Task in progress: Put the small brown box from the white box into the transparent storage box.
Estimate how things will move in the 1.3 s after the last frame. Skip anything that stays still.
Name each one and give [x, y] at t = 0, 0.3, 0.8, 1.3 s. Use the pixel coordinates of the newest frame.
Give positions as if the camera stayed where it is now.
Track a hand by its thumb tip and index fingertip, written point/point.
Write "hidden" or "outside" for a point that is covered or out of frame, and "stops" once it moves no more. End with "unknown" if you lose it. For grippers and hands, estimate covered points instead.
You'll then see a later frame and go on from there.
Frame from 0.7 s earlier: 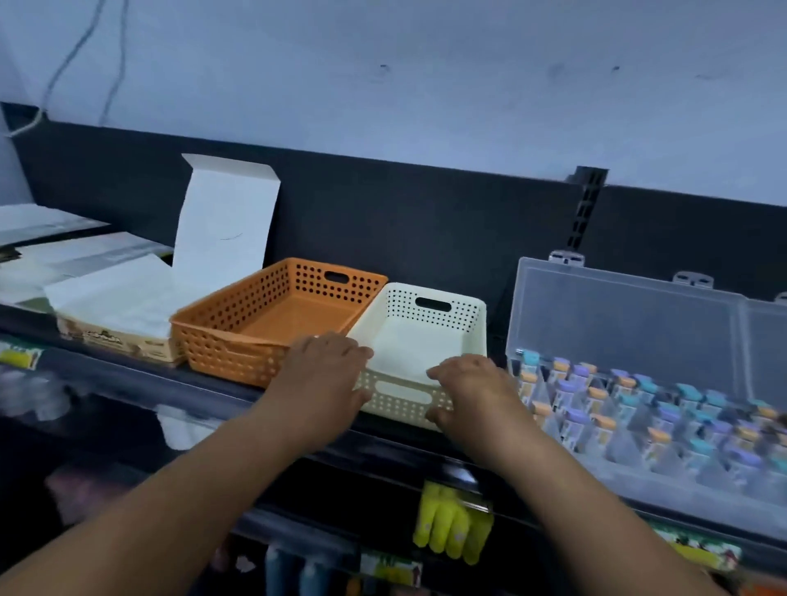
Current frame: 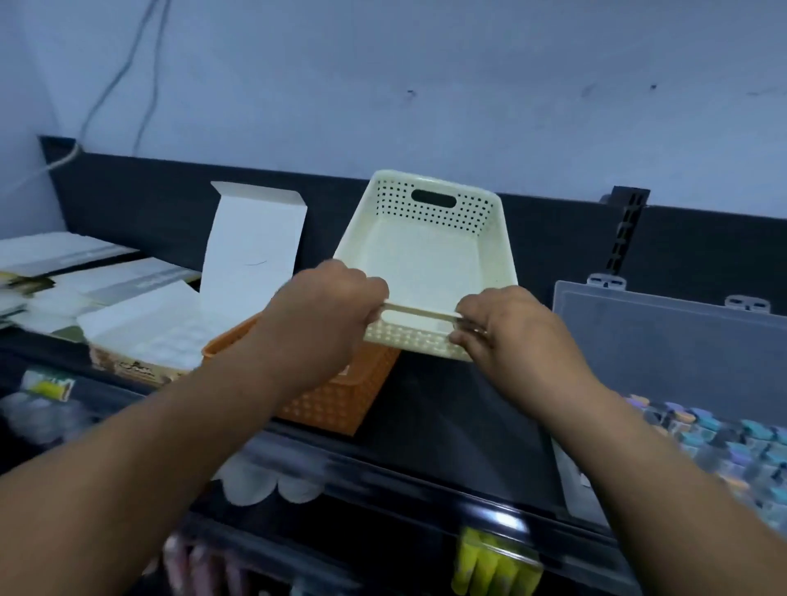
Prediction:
cream perforated plastic basket: [427, 264] [333, 255] [294, 321] [284, 331]
left hand: [361, 308]/[364, 314] [281, 282]/[279, 291] [251, 338]/[256, 343] [253, 376]/[263, 381]
right hand: [449, 329]/[470, 336] [357, 304]/[375, 306] [310, 357]/[327, 356] [285, 366]/[315, 389]

